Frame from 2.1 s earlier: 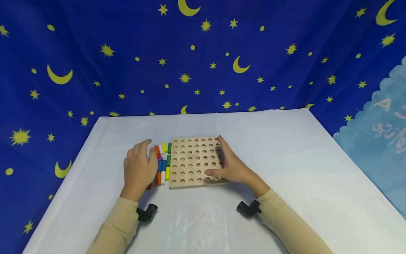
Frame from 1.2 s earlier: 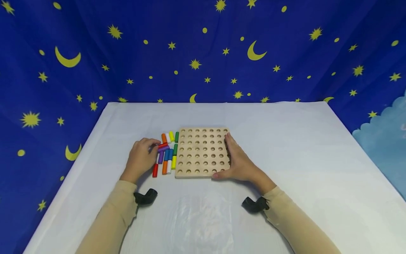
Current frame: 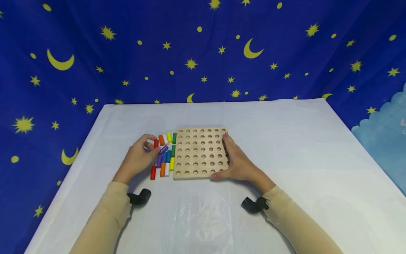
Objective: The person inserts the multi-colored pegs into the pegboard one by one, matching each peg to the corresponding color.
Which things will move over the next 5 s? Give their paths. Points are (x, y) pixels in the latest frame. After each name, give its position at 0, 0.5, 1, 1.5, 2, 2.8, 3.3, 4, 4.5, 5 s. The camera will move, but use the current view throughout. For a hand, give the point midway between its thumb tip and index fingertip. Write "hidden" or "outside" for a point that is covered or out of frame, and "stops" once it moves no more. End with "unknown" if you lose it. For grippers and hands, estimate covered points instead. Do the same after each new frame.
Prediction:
red peg: (156, 144) (176, 128) (186, 124) (188, 127) stops
red peg: (153, 173) (153, 173) (153, 173) (153, 173) (153, 173) (153, 173) (151, 168) (161, 141) (171, 129) (177, 127)
left hand: (157, 144) (176, 128) (187, 126) (188, 130) (178, 124) (154, 171) (153, 170) (162, 142) (172, 130) (179, 128)

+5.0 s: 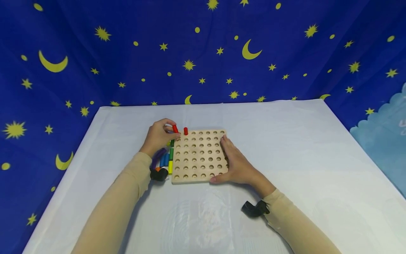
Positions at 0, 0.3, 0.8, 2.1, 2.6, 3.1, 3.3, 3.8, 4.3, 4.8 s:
purple peg: (157, 165) (157, 165) (157, 165) (142, 150) (147, 150) (148, 145) (151, 144) (165, 137) (181, 133) (183, 133)
white peg: (165, 172) (165, 172) (165, 172) (165, 172) (142, 170) (157, 183) stops
left hand: (177, 130) (179, 130) (178, 129) (145, 148) (151, 150) (150, 145) (152, 143) (167, 137) (182, 135) (184, 135)

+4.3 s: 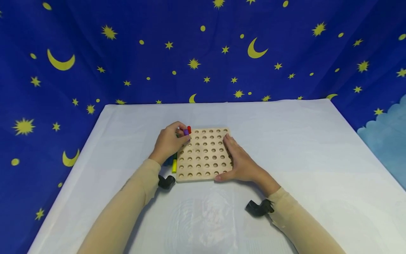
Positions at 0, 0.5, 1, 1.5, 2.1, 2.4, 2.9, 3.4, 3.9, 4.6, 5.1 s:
purple peg: (164, 151) (164, 151) (164, 151) (164, 151) (164, 151) (165, 151) (163, 150) (173, 137) (180, 134) stops
white peg: (162, 181) (162, 181) (162, 181) (162, 181) (162, 181) (162, 181) (162, 181) (162, 181) (170, 174) (174, 174) (174, 174)
left hand: (186, 133) (188, 134) (190, 137) (175, 133) (163, 149) (165, 150) (163, 153) (173, 138) (180, 135) stops

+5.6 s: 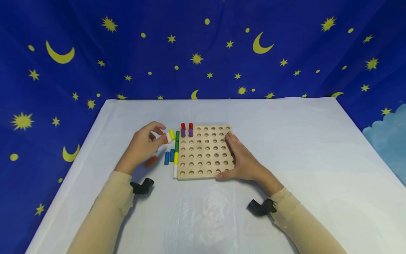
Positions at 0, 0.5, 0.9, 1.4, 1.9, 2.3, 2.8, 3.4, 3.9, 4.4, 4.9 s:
orange peg: (151, 161) (151, 161) (152, 159) (162, 145) (181, 139) (188, 136) (191, 137) stops
left hand: (163, 133) (153, 154) (153, 160) (164, 146) (183, 139) (190, 139) (192, 139) (165, 134) (164, 136) (163, 137) (171, 141)

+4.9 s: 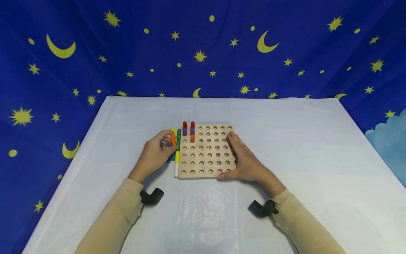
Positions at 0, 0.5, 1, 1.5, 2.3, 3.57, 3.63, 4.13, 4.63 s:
orange peg: (173, 140) (181, 138) stops
blue peg: hidden hidden hidden hidden (168, 155) (177, 146) (180, 146) (192, 144) (193, 144)
left hand: (173, 139) (182, 138) (185, 137) (184, 139) (165, 148) (179, 146) (183, 146) (195, 145) (196, 145)

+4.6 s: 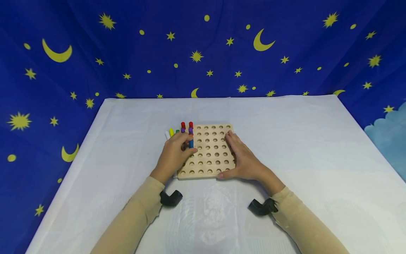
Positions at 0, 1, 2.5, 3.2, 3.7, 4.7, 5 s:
blue peg: (171, 154) (171, 154) (182, 145) (183, 146) (183, 146) hidden hidden
white peg: (167, 135) (167, 135) (167, 135) (167, 135) (168, 136) (188, 151) (190, 151)
left hand: (194, 145) (165, 147) (183, 145) (162, 136) (168, 136) (190, 152) (192, 152)

